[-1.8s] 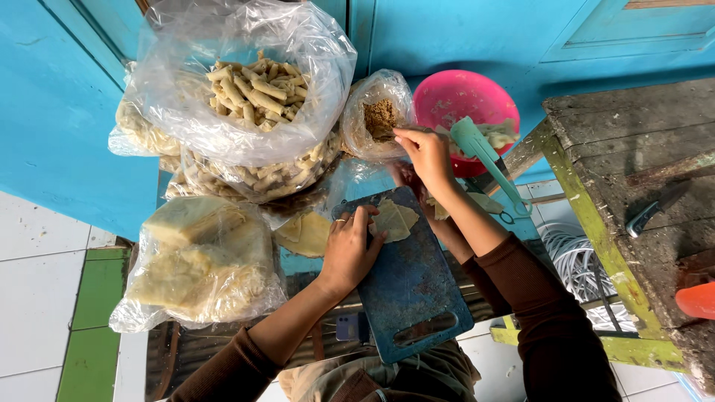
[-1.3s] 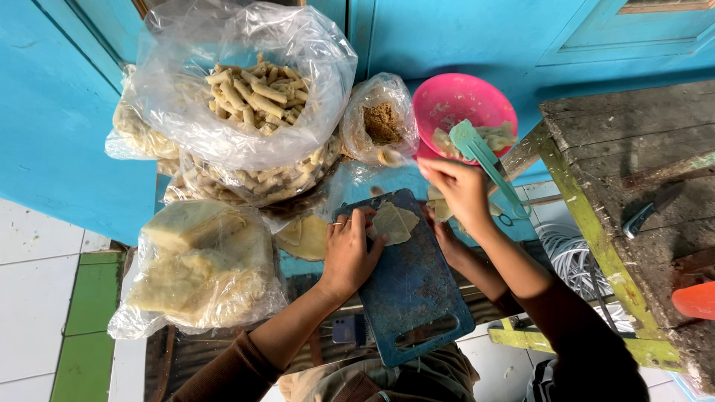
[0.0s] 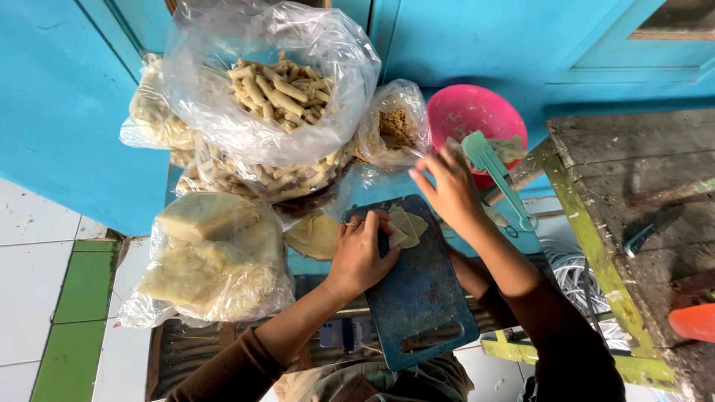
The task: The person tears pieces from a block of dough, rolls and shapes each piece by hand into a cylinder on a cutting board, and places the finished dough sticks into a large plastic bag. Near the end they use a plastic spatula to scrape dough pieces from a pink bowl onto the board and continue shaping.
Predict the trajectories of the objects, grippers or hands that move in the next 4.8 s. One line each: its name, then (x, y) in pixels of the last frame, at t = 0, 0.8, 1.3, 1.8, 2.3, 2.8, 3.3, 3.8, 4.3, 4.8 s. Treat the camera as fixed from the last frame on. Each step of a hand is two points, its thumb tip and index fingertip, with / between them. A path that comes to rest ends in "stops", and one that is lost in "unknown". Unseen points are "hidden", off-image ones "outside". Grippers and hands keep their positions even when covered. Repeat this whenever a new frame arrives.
thin dough wrapper: (406, 228) (401, 226) (397, 229) (395, 220) (395, 221) (393, 222) (393, 223) (398, 219) (401, 212) (400, 206)
left hand: (395, 251)/(385, 220) (402, 260)/(411, 236) (384, 258)/(387, 236) (392, 236)/(384, 222) (393, 244)/(390, 231) (391, 229)/(383, 226) (390, 229)/(383, 225) (395, 224)/(389, 220) (399, 219)/(391, 215) (345, 223)/(359, 193)
right hand: (412, 171)/(424, 167) (415, 220)/(419, 213) (412, 228)/(410, 223) (400, 238)/(401, 230) (405, 237)/(407, 228) (401, 232)/(405, 224) (400, 230)/(404, 225) (404, 224)/(405, 216) (407, 216)/(407, 208) (411, 213)/(402, 198)

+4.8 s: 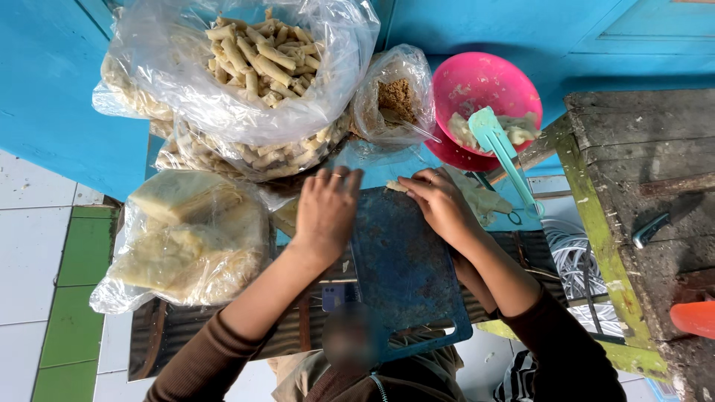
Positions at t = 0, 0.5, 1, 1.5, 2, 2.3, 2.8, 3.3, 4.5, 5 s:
thin dough wrapper: (398, 186) (416, 77) hidden hidden hidden hidden hidden hidden hidden hidden
small stack of dough wrappers: (286, 218) (318, 221) (322, 219) (333, 208) (333, 198) (317, 192) (370, 285) (375, 297) (350, 206) (357, 216)
thin dough wrapper: hidden hidden hidden hidden hidden (347, 162) (414, 130) (372, 187) (365, 178) (365, 178)
left hand: (338, 203)/(354, 172) (315, 230)/(294, 197) (323, 200)/(313, 186) (336, 189)/(338, 184) (332, 201)/(326, 181) (315, 192)/(312, 170) (371, 271)/(389, 260) (377, 281)/(394, 273) (361, 219)/(356, 178) (357, 221)/(361, 190)
right hand: (409, 195)/(400, 179) (433, 96)/(443, 92) (346, 171)/(344, 158) (362, 217)/(361, 208) (377, 171)/(375, 178) (367, 129)/(366, 133) (426, 139)/(420, 129) (398, 197)/(376, 184) (374, 218)/(374, 201) (400, 196)/(391, 195)

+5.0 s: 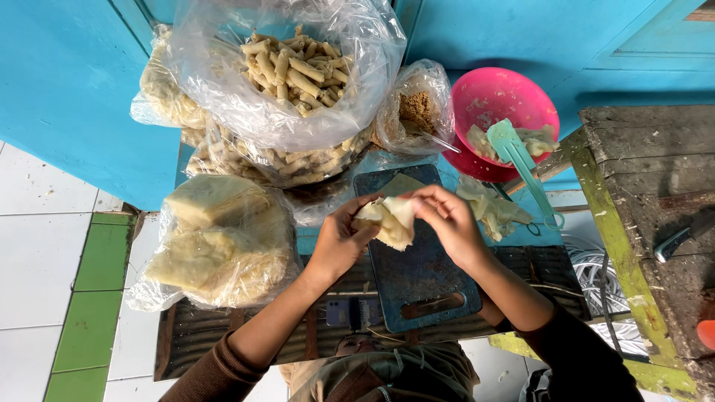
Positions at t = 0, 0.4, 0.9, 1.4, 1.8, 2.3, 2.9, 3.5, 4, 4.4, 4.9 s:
small stack of dough wrappers: (384, 221) (367, 225) (377, 234) (367, 222) (349, 208) (354, 210) (375, 212) (363, 214) (352, 208) stops
thin dough wrapper: (402, 209) (402, 192) (396, 212) (432, 188) (396, 204) (396, 199) (400, 185) stops
thin dough wrapper: hidden hidden hidden hidden hidden hidden hidden (431, 188) (442, 174) (402, 200) (404, 200)
left hand: (377, 229)/(381, 198) (354, 223)/(371, 202) (361, 229)/(381, 212) (352, 220)/(369, 198) (336, 213)/(344, 185) (343, 215)/(351, 190) (366, 219)/(372, 192) (357, 225)/(362, 198) (348, 219)/(351, 187) stops
right hand: (420, 205)/(411, 204) (452, 174)/(443, 175) (401, 218)/(399, 208) (459, 166)/(427, 172) (402, 199)/(399, 192) (408, 195)/(415, 171) (389, 234)/(391, 217) (453, 172)/(445, 173) (451, 175)/(449, 155) (418, 235)/(394, 212) (419, 236)/(388, 220)

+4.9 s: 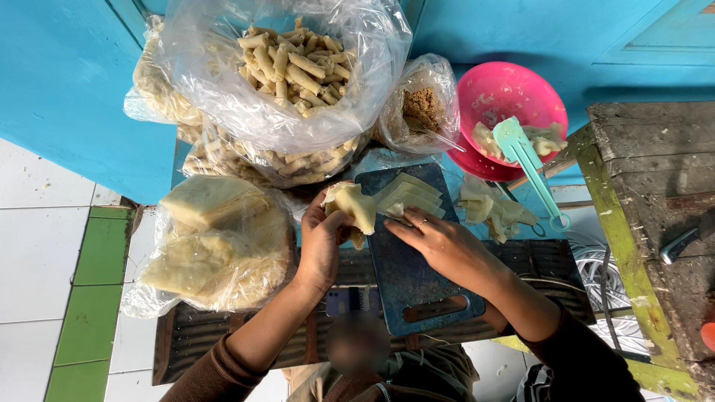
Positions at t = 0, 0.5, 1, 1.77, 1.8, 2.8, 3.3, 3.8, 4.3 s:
small stack of dough wrappers: (351, 207) (373, 213) (388, 215) (377, 224) (379, 225) (354, 210) (351, 209) (355, 211) (380, 225)
thin dough wrapper: hidden hidden hidden (414, 209) (412, 210) (460, 179) (414, 215) stops
left hand: (348, 218)/(351, 186) (362, 223)/(367, 192) (381, 231)/(384, 195) (375, 224)/(380, 204) (378, 223)/(380, 204) (352, 218)/(353, 185) (348, 216)/(349, 184) (354, 219)/(355, 188) (369, 227)/(381, 201)
right hand: (421, 237)/(390, 220) (424, 223)/(419, 215) (404, 239)/(400, 226) (438, 198)/(429, 198) (437, 201)/(428, 200) (485, 170)/(481, 166) (421, 238)/(414, 223) (418, 241)/(410, 227) (424, 212)/(426, 204)

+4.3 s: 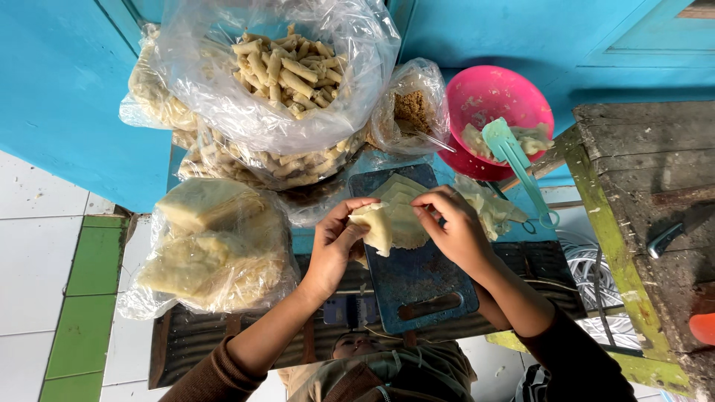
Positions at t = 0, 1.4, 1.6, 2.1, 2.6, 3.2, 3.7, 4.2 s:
small stack of dough wrappers: (374, 224) (390, 220) (389, 220) (392, 225) (358, 220) (354, 215) (383, 218) (393, 224)
thin dough wrapper: hidden hidden hidden (406, 221) (442, 194) (405, 222) (411, 219) (411, 219)
left hand: (363, 227)/(374, 202) (376, 229)/(385, 199) (376, 226)/(384, 198) (377, 233)/(386, 202) (342, 218)/(357, 198) (339, 215)/(353, 194) (361, 215)/(376, 207) (375, 228)/(389, 221)
right hand: (417, 212)/(418, 204) (397, 242)/(404, 226) (406, 233)/(405, 225) (416, 222)/(412, 219) (452, 186)/(451, 184) (409, 244)/(404, 234) (417, 232)/(424, 221) (399, 247)/(406, 232)

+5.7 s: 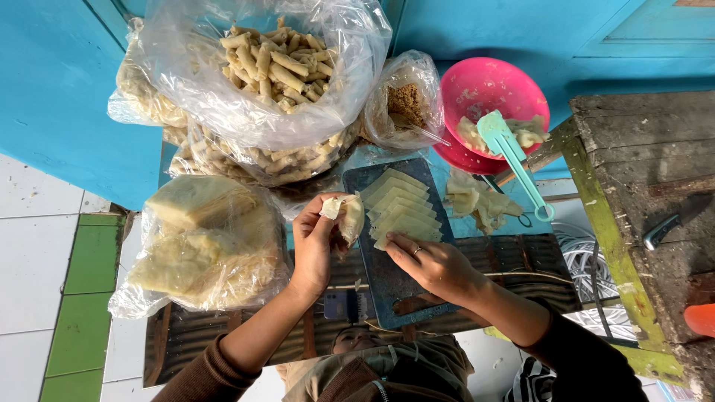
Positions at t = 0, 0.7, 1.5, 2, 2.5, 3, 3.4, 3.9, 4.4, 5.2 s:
small stack of dough wrappers: (346, 217) (379, 227) (346, 208) (349, 211) (392, 239) (496, 271) stops
thin dough wrapper: hidden (402, 227) (399, 243) (407, 242) (419, 257) stops
torn dough wrapper piece: hidden hidden hidden hidden hidden (521, 262) (491, 212) (474, 237) stops
pale dough wrapper scrap: hidden hidden hidden hidden hidden hidden hidden (529, 205) (499, 221) (511, 188)
left hand: (333, 208)/(348, 201) (364, 226)/(382, 221) (327, 196)/(346, 194) (334, 198)/(350, 187) (383, 245)/(398, 241) (390, 249)/(402, 230) (388, 245)/(398, 232) stops
right hand: (405, 255)/(390, 242) (411, 238)/(412, 223) (422, 255)/(406, 232) (390, 287)/(392, 246) (406, 257)/(402, 236) (527, 252)/(519, 244) (513, 215)/(517, 203) (540, 203)/(539, 195) (514, 209)/(504, 208) (522, 179)/(518, 174)

